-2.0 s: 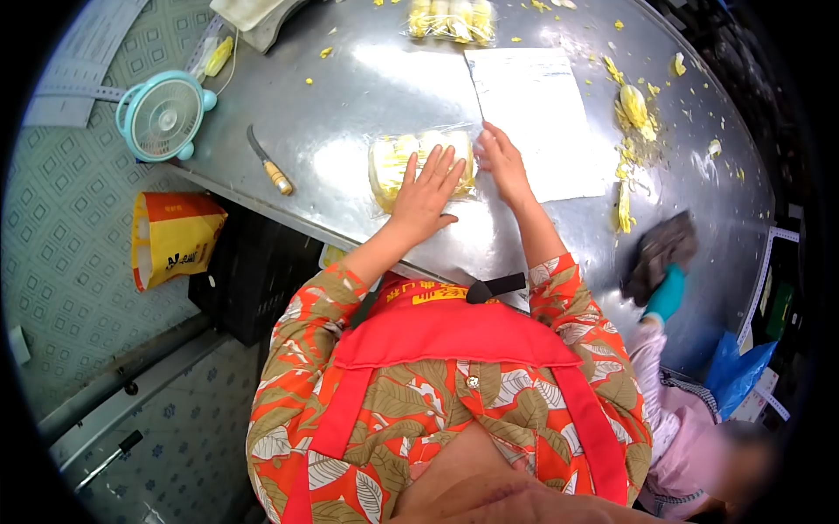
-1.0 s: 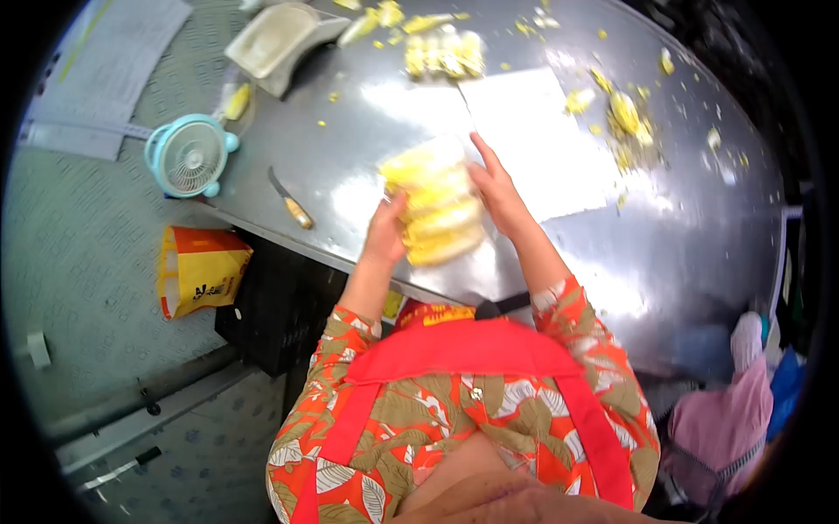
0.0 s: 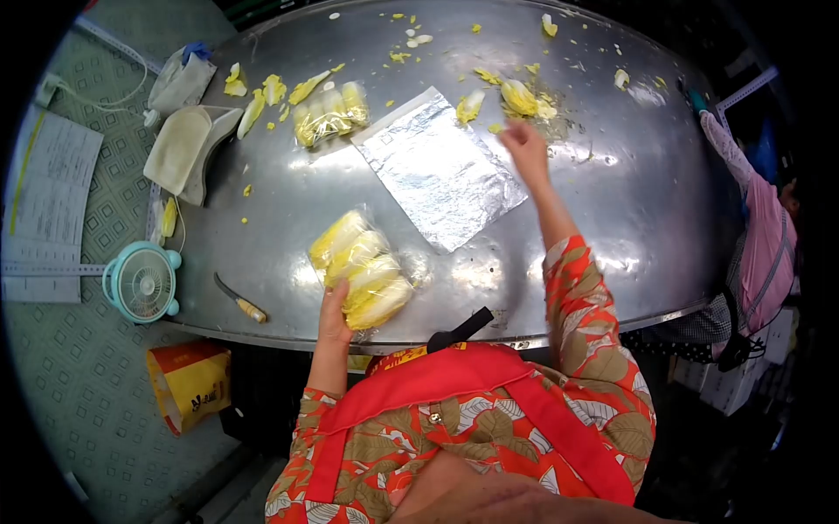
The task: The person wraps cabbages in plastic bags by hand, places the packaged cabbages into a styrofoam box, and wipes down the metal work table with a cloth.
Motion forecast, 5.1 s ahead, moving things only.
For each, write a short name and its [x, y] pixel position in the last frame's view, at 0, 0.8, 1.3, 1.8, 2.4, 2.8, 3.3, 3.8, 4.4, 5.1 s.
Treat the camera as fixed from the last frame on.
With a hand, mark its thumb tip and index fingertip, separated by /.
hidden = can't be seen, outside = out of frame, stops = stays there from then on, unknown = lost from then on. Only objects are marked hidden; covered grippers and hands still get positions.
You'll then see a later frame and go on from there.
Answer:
clear bag of baby cabbages: [359, 270] [301, 84] [323, 106] [332, 115] [330, 184] [302, 209] [265, 248] [233, 264] [440, 402] [625, 496]
clear bag of baby cabbages: [329, 114] [329, 114] [329, 114] [336, 135] [362, 170] [344, 185] [301, 220] [274, 248] [508, 431] hidden
single baby cabbage: [519, 98] [519, 98] [519, 98] [519, 98] [519, 98] [513, 91] [405, 183] [428, 293] [537, 429] [614, 520]
left hand: [344, 280]/[351, 265] [271, 122]/[283, 118] [273, 105]/[278, 121] [289, 128]/[300, 129] [292, 201]/[311, 186] [262, 238]/[282, 212] [243, 271]/[255, 244] [212, 303]/[230, 274] [368, 421]/[436, 379] [640, 478]/[635, 476]
right hand: [495, 138]/[500, 124] [338, 65]/[352, 59] [348, 80]/[371, 76] [360, 93]/[367, 91] [390, 129]/[386, 117] [511, 98]/[522, 73] [414, 173]/[401, 172] [433, 296]/[428, 267] [545, 443]/[544, 403] outside/[620, 518]

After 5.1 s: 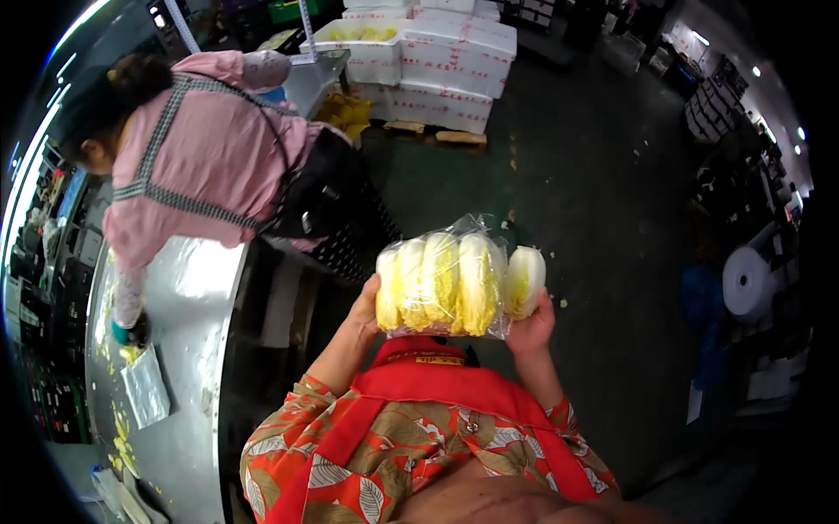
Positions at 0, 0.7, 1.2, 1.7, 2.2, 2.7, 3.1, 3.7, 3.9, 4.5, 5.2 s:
clear bag of baby cabbages: [439, 283] [479, 148] [437, 77] [400, 49] [382, 33] [378, 26] [367, 24] [347, 26] [346, 27] [374, 37] [361, 41]
single baby cabbage: [524, 280] [537, 138] [476, 56] [431, 27] [410, 12] [402, 8] [388, 8] [368, 9] [362, 9] [387, 22] [375, 29]
left hand: [374, 276]/[413, 265] [440, 106]/[461, 119] [409, 50]/[422, 61] [372, 30]/[384, 38] unknown
right hand: [544, 292]/[523, 269] [548, 133]/[531, 128] [484, 50]/[471, 52] [434, 21]/[424, 25] [415, 7]/[407, 10] [406, 2]/[400, 6] [389, 1]/[382, 8] [366, 4]/[361, 12] [364, 4]/[359, 10] [386, 17]/[381, 23] [374, 24]/[372, 29]

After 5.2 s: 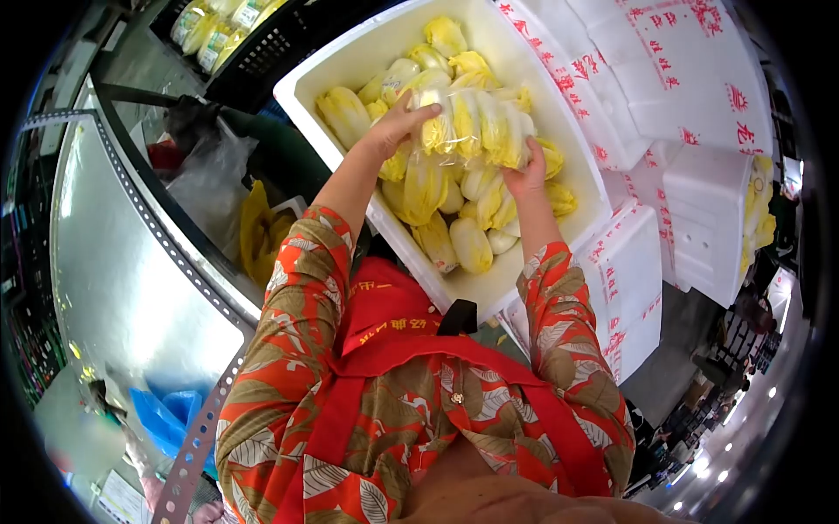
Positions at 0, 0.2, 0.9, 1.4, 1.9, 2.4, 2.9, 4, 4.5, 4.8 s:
clear bag of baby cabbages: [469, 124] [467, 118] [456, 111] [447, 100] [447, 100] [447, 100] [447, 100] hidden hidden hidden
single baby cabbage: [524, 135] [517, 133] [541, 166] [511, 223] [477, 265] [473, 276] [473, 276] hidden hidden hidden
left hand: [442, 108]/[421, 99] [432, 102]/[426, 103] [423, 107]/[400, 91] [415, 211]/[405, 186] [415, 332]/[412, 314] [403, 379]/[398, 374] [383, 425]/[384, 416] outside outside outside
right hand: [531, 137]/[518, 129] [521, 131]/[512, 126] [534, 170]/[553, 157] [514, 232]/[524, 209] [472, 293]/[479, 262] [445, 387]/[437, 373] [424, 416]/[424, 407] [359, 480]/[356, 472] [288, 509]/[285, 505] [241, 505]/[233, 502]

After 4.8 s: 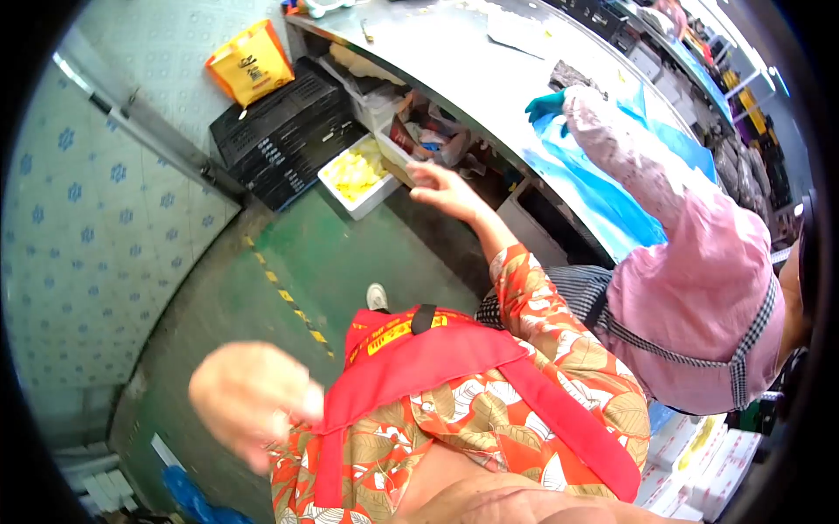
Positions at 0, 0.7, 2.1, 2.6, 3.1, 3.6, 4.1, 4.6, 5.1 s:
silver and white foil pouch: [518, 33] [518, 33] outside [328, 24] [379, 44] [381, 48] [381, 51] stops
dark gray cloth: [572, 79] [564, 74] [507, 15] outside [493, 4] outside [465, 7] [529, 23] [566, 120]
left hand: [262, 478]/[294, 435] [375, 88]/[376, 81] outside [290, 10]/[289, 12] [331, 36]/[331, 36] stops
right hand: [414, 194]/[411, 168] [563, 89]/[588, 82] [519, 22]/[523, 23] [396, 33]/[393, 25] [496, 2]/[502, 3] [448, 8]/[446, 5] [477, 23]/[472, 16] [535, 26]/[533, 22] [575, 111]/[586, 116]

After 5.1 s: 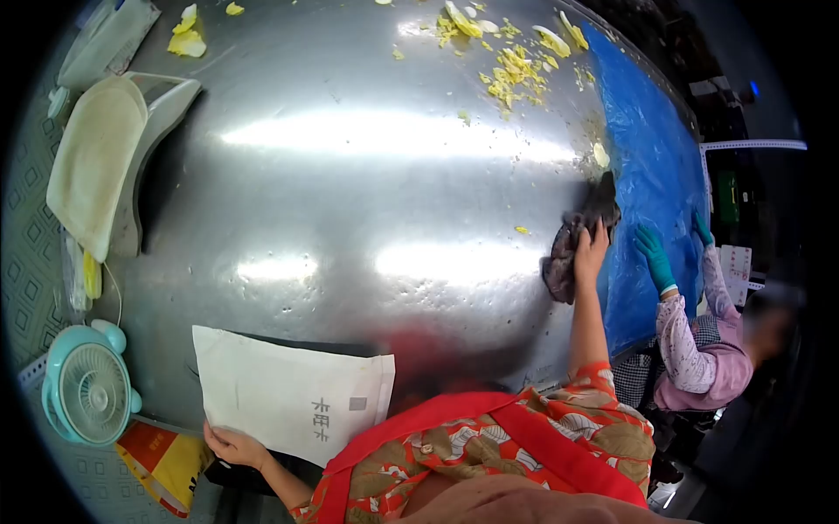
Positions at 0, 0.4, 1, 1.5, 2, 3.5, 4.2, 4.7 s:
silver and white foil pouch: [288, 393] [283, 398] [279, 399] [291, 393] [292, 393] [284, 383] [210, 392] [217, 320]
dark gray cloth: [577, 242] [497, 59] [501, 128] [459, 25] [410, 11] [379, 25] [363, 160] [378, 236]
left hand: [213, 431]/[205, 424] [211, 431]/[205, 425] [210, 436]/[201, 429] [213, 433]/[205, 427] [214, 433]/[206, 426] [217, 426]/[210, 419] [169, 451]/[158, 443] [191, 389]/[173, 378]
right hand: [587, 224]/[598, 215] [511, 38]/[514, 31] [469, 148]/[501, 111] outside [407, 6]/outside [388, 24]/[378, 17] [377, 142]/[353, 134] [389, 239]/[376, 217]

